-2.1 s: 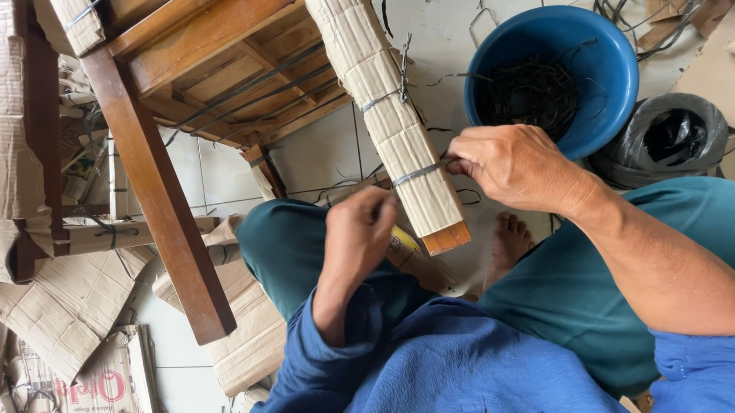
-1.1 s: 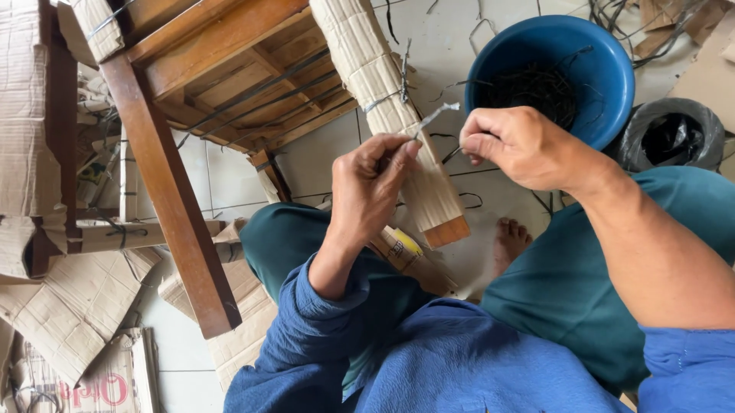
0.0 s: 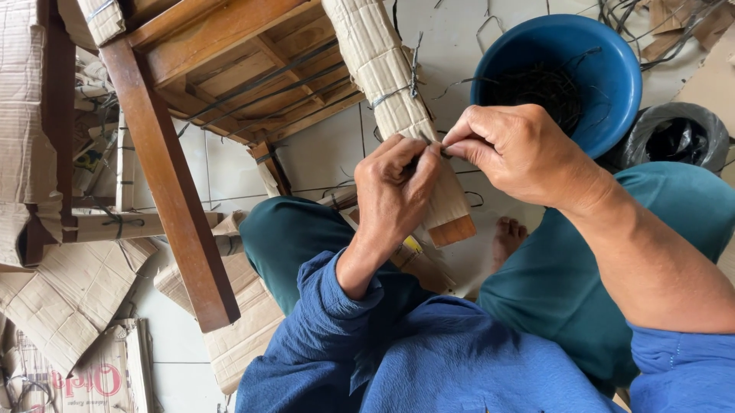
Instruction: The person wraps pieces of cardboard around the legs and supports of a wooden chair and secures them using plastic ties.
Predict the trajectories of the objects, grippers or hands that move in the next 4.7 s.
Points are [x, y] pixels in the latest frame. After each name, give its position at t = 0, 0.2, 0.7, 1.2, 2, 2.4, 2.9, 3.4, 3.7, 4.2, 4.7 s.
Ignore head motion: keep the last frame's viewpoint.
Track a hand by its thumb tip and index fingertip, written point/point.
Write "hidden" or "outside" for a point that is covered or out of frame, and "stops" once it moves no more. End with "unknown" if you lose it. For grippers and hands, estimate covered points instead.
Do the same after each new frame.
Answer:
gray-black plastic tie: [442, 149] [441, 145] [435, 147] [422, 148] [427, 166] [429, 164] [433, 161] [450, 145] stops
left hand: [435, 147]/[428, 169] [431, 146]/[432, 157] [427, 145]/[426, 150] [410, 131]/[416, 148] [448, 188]/[418, 163] [443, 183]/[419, 173] [415, 173]/[409, 185] [451, 132]/[451, 152] [455, 126]/[454, 147] [443, 122]/[440, 148] [472, 105]/[455, 132]
right hand: [447, 148]/[451, 146] [448, 138]/[454, 138] [442, 136]/[447, 145] [427, 149]/[424, 141] [430, 147]/[438, 163] [427, 149]/[438, 162] [447, 143]/[477, 160] [444, 136]/[453, 163] [450, 129]/[464, 167] [446, 137]/[459, 169] [446, 144]/[457, 174]

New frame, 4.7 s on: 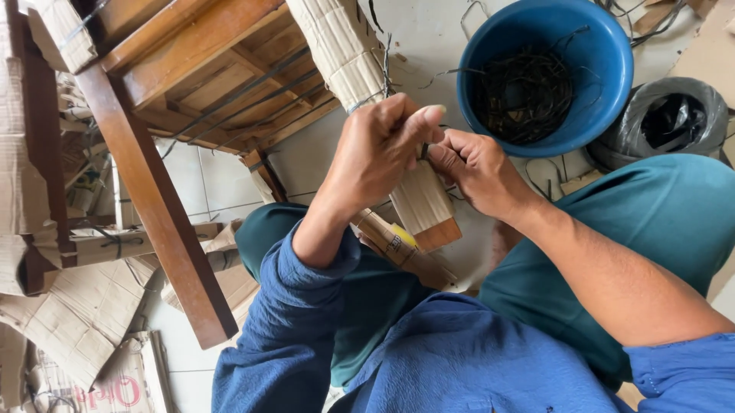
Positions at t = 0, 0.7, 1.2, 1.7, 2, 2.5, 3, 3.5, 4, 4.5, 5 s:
gray-black plastic tie: [426, 149] [426, 147] [430, 146] [440, 163] [438, 153] [433, 143] [426, 142] [423, 141] [419, 147] [424, 148] [425, 155]
left hand: [442, 112]/[430, 138] [421, 154]/[434, 151] [434, 138]/[414, 139] [442, 141]/[413, 153] [444, 148]/[415, 148] [434, 145]/[418, 154] [427, 142]/[423, 145] [423, 146]/[419, 153] [414, 147]/[414, 155] [420, 147]/[414, 143] [423, 155]/[425, 150]
right hand: [426, 147]/[441, 176] [428, 138]/[436, 165] [437, 131]/[438, 153] [435, 142]/[458, 138] [421, 118]/[441, 127] [444, 103]/[438, 115] [422, 132]/[427, 154] [428, 135]/[427, 140] [424, 143]/[437, 151] [429, 141]/[437, 150] [417, 134]/[438, 142]

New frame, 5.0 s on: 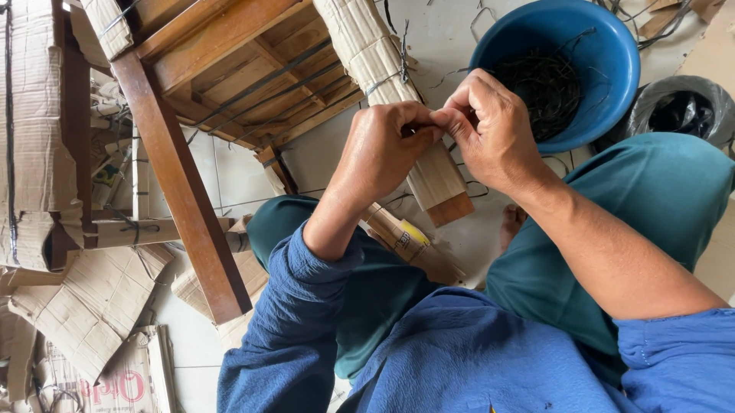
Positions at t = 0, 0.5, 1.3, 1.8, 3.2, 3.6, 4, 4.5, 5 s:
left hand: [438, 131]/[441, 127] [431, 124]/[433, 121] [429, 126]/[430, 125] [409, 130]/[420, 109] [423, 144]/[405, 106] [423, 144]/[406, 111] [420, 145]/[406, 115] [418, 143]/[407, 120] [438, 141]/[436, 125]
right hand: [434, 108]/[453, 118] [439, 121]/[440, 121] [444, 119]/[447, 122] [440, 134]/[438, 136] [438, 137]/[438, 137] [437, 137]/[439, 136] [423, 131]/[426, 116] [439, 126]/[433, 104] [440, 118]/[446, 130]

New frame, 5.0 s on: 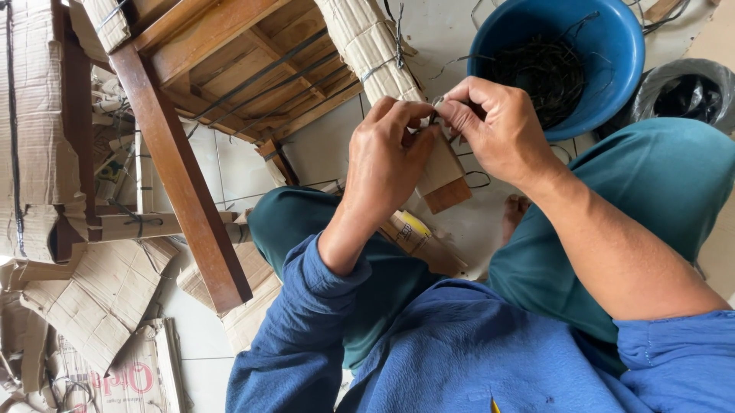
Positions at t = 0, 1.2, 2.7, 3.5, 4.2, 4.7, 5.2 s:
gray-black plastic tie: [435, 115] [422, 134] [442, 114] stops
left hand: [434, 128]/[432, 112] [413, 135]/[417, 131] [434, 129]/[442, 110] [432, 117]/[435, 112] [428, 111]/[434, 109] stops
right hand: [436, 105]/[442, 117] [420, 114]/[430, 113] [438, 111]/[448, 114] [444, 104]/[444, 102] [431, 128]/[443, 94] [443, 105]/[449, 120] [441, 97]/[447, 118]

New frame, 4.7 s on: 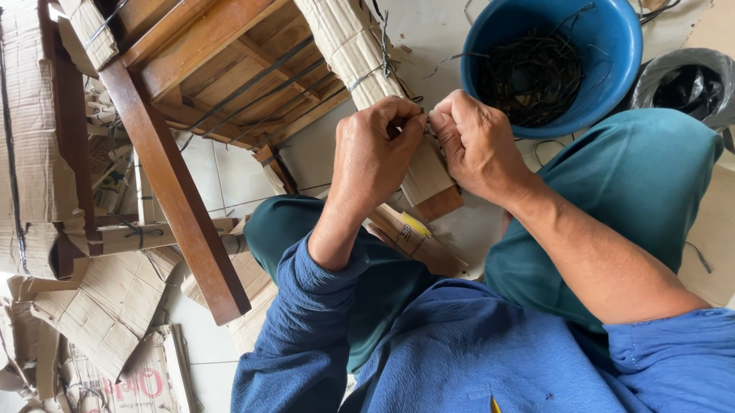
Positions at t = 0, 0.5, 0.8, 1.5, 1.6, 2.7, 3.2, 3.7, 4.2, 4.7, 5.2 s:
left hand: [416, 120]/[419, 120] [417, 119]/[418, 117] [412, 119]/[420, 113] [409, 135]/[405, 105] [411, 135]/[396, 106] [405, 140]/[389, 114] [404, 149]/[403, 137] [401, 156]/[403, 145] [401, 153]/[398, 136] [420, 137]/[419, 130] [412, 137]/[404, 145]
right hand: [432, 112]/[439, 126] [429, 104]/[437, 125] [428, 125]/[431, 127] [428, 127]/[424, 125] [428, 129]/[425, 128] [420, 108]/[424, 117] [424, 111]/[427, 123] [423, 111]/[428, 125] [420, 116]/[429, 122] [421, 110]/[428, 119] [421, 110]/[429, 116]

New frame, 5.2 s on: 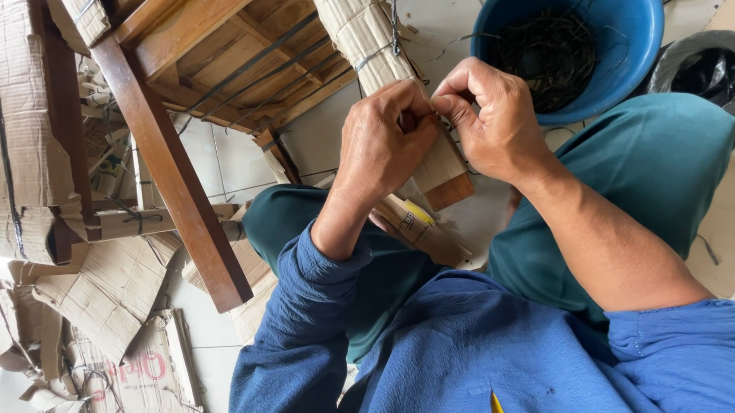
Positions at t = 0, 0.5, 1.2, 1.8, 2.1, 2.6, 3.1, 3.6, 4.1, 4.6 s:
gray-black plastic tie: [439, 115] [438, 116] [423, 130] stops
gray-black plastic tie: hidden hidden hidden hidden [593, 39] outside outside outside outside outside
left hand: [425, 123]/[416, 131] [426, 124]/[428, 123] [367, 94]/[360, 74] [333, 63]/[329, 69] [320, 38]/[315, 46] [307, 38]/[311, 35] [337, 43]/[366, 64] outside outside outside
right hand: [436, 94]/[443, 101] [434, 96]/[445, 102] outside/[635, 12] [562, 71]/[580, 95] [606, 14]/[603, 20] outside [397, 55]/[390, 55] outside outside outside

